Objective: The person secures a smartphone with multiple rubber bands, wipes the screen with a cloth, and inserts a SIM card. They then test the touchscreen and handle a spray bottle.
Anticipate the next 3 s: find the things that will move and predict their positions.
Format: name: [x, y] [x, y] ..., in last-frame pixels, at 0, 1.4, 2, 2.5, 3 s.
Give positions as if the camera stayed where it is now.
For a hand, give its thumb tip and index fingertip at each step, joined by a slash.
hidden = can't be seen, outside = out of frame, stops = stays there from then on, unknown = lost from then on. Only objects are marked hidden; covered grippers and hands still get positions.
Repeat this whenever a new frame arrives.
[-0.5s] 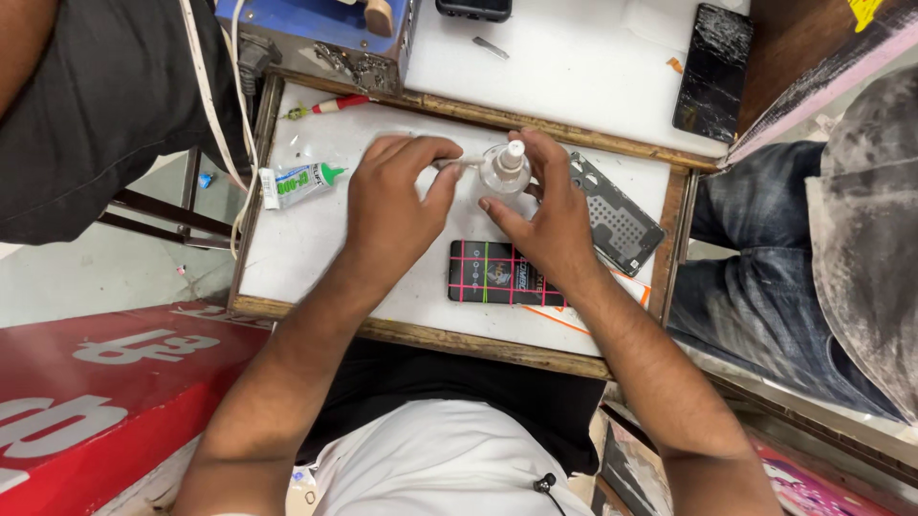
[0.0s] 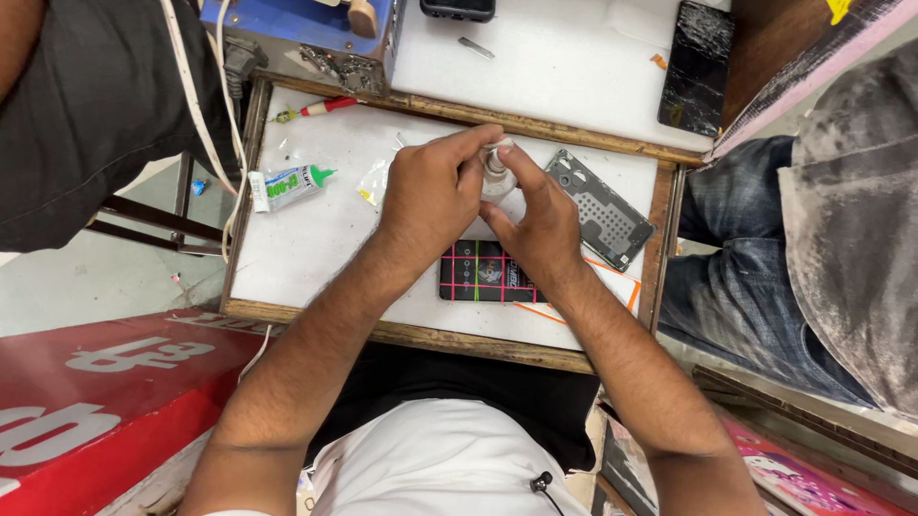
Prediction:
small white cloth: [488, 149] [471, 133] [500, 141] [492, 166] [468, 130]
left hand: [480, 152]/[494, 130] [476, 151]/[472, 120] [483, 148]/[484, 72] [495, 165]/[508, 111] [472, 120]/[473, 114]
right hand: [479, 208]/[511, 153] [487, 203]/[523, 148] [504, 166]/[503, 152] [509, 179]/[502, 169] [499, 187]/[521, 135]

